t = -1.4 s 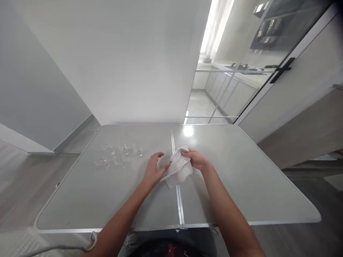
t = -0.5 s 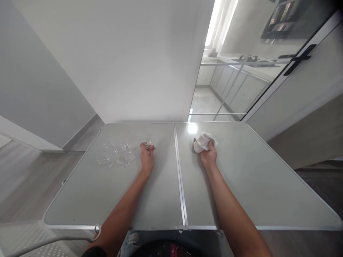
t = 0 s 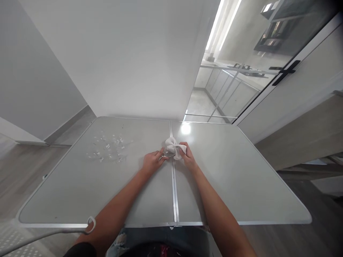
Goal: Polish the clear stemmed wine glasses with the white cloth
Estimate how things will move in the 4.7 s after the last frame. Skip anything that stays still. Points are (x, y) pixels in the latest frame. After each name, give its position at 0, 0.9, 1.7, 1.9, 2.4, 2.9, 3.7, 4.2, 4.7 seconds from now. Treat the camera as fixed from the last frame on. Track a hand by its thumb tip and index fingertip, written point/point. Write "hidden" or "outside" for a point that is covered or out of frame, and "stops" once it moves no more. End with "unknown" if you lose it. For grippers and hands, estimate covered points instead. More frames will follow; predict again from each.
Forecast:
white cloth: (175, 147) (175, 153) (175, 152) (177, 153) (176, 151) (178, 152) (181, 153) (180, 155) (179, 152)
clear stemmed wine glass: (168, 152) (171, 155) (171, 155) (172, 157) (172, 153) (174, 156) (175, 159) (174, 157) (177, 162)
left hand: (167, 157)/(165, 149) (169, 160)/(168, 154) (170, 159)/(169, 154) (169, 157)/(170, 164) (170, 159)/(169, 152) (171, 158)/(174, 159) (171, 163)/(176, 165) (171, 162)/(172, 156) (173, 167)/(173, 163)
right hand: (179, 149)/(177, 146) (179, 148)/(174, 140) (179, 146)/(175, 141) (180, 149)/(174, 144) (182, 146)/(177, 142) (185, 147)/(180, 148) (189, 146)/(184, 146) (184, 147)/(179, 142) (187, 147)/(179, 147)

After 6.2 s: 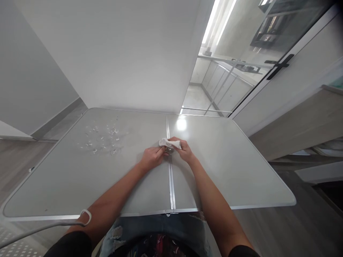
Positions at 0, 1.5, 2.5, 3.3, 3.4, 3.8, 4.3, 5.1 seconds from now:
white cloth: (170, 143) (170, 140) (170, 142) (173, 138) (169, 134) (169, 143) (171, 140) (176, 141)
clear stemmed wine glass: (168, 149) (170, 146) (168, 149) (163, 141) (162, 139) (166, 149) (168, 144) (170, 147)
left hand: (166, 153)/(166, 149) (167, 151)/(156, 151) (167, 155)/(161, 153) (161, 142)/(159, 139) (162, 144)/(160, 140) (167, 154)/(161, 148) (166, 151)/(159, 146) (167, 152)/(164, 154)
right hand: (172, 145)/(167, 144) (178, 136)/(173, 138) (170, 141)/(172, 149) (174, 139)/(169, 139) (169, 144)/(164, 140) (171, 143)/(168, 144) (179, 137)/(174, 140) (180, 139)/(175, 141)

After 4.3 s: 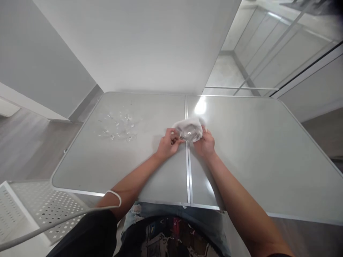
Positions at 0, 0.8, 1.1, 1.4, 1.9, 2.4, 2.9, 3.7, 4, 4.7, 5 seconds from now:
white cloth: (190, 129) (196, 130) (186, 129) (184, 131) (179, 142) (181, 137) (181, 147) (180, 144) (181, 139) (178, 142) (178, 142)
clear stemmed wine glass: (186, 133) (188, 137) (183, 130) (182, 130) (173, 128) stops
left hand: (184, 142)/(176, 136) (184, 142)/(181, 144) (182, 136)/(178, 135) (180, 134)/(178, 135) (177, 134)/(171, 119) (176, 135)/(172, 120) (171, 131)/(176, 124) (173, 132)/(176, 126) (174, 132)/(173, 123) (172, 130)/(173, 123) (172, 130)/(173, 123)
right hand: (201, 126)/(193, 128) (202, 128)/(195, 130) (190, 129)/(188, 129) (188, 130)/(183, 132) (180, 137)/(176, 137) (178, 139)/(178, 134) (180, 138)/(179, 145) (177, 139)/(179, 141) (176, 140)/(180, 140) (177, 138)/(177, 139) (177, 137)/(177, 138)

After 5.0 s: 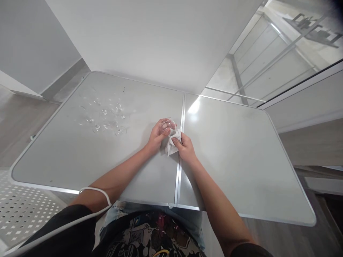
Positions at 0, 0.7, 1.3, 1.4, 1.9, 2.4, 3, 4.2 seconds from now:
white cloth: (173, 142) (177, 137) (183, 133) (184, 134) (183, 134) (179, 134) (180, 133) (183, 134)
left hand: (170, 129)/(171, 122) (169, 130)/(169, 120) (172, 135)/(164, 120) (173, 136)/(165, 120) (174, 137)/(165, 121) (169, 131)/(159, 118) stops
right hand: (172, 137)/(172, 138) (180, 132)/(178, 135) (181, 131)/(180, 129) (181, 132)/(183, 130) (186, 128)/(182, 127) (183, 131)/(180, 128) (185, 131)/(182, 128) (186, 131)/(184, 128)

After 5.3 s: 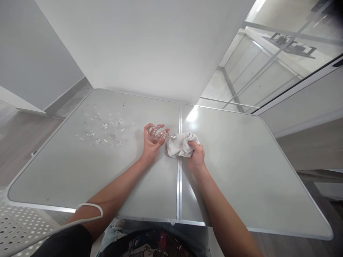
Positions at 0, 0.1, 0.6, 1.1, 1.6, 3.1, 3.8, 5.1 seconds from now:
white cloth: (182, 145) (182, 145) (181, 140) (189, 144) (176, 159) (179, 156) (202, 147) (206, 166)
clear stemmed wine glass: (160, 133) (159, 134) (167, 141) (170, 145) (172, 142) (176, 144) (211, 135) (209, 131)
left hand: (166, 139)/(155, 128) (165, 138)/(155, 127) (172, 145)/(167, 131) (169, 143)/(173, 132) (174, 153)/(172, 132) (177, 157)/(174, 132) (178, 152)/(178, 154) (122, 142)/(108, 135)
right hand: (188, 142)/(187, 141) (188, 141)/(187, 141) (180, 145)/(176, 141) (193, 143)/(197, 134) (168, 152)/(168, 151) (177, 149)/(174, 152) (204, 137)/(203, 139) (212, 163)/(210, 155)

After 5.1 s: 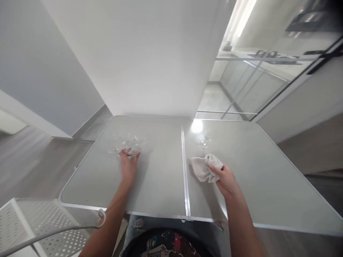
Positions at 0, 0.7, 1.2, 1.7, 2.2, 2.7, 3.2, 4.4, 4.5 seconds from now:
white cloth: (206, 168) (185, 143) (181, 155) (184, 153) (188, 154) (184, 154) (186, 153) (190, 154) (193, 151)
clear stemmed wine glass: (130, 150) (175, 148) (177, 156) (179, 155) (183, 159) (180, 155) (181, 155) (185, 158) (186, 155)
left hand: (139, 153)/(128, 149) (173, 155)/(169, 144) (178, 162)/(175, 162) (182, 160)/(178, 152) (182, 158)/(180, 166) (181, 161)/(177, 152) (183, 160)/(181, 153) (181, 159)/(185, 162) (183, 161)/(185, 158)
right hand: (210, 164)/(209, 159) (189, 143)/(186, 144) (184, 154)/(182, 139) (189, 147)/(185, 142) (190, 149)/(185, 142) (187, 147)/(184, 140) (189, 148)/(182, 142) (196, 146)/(191, 144) (200, 145)/(197, 141)

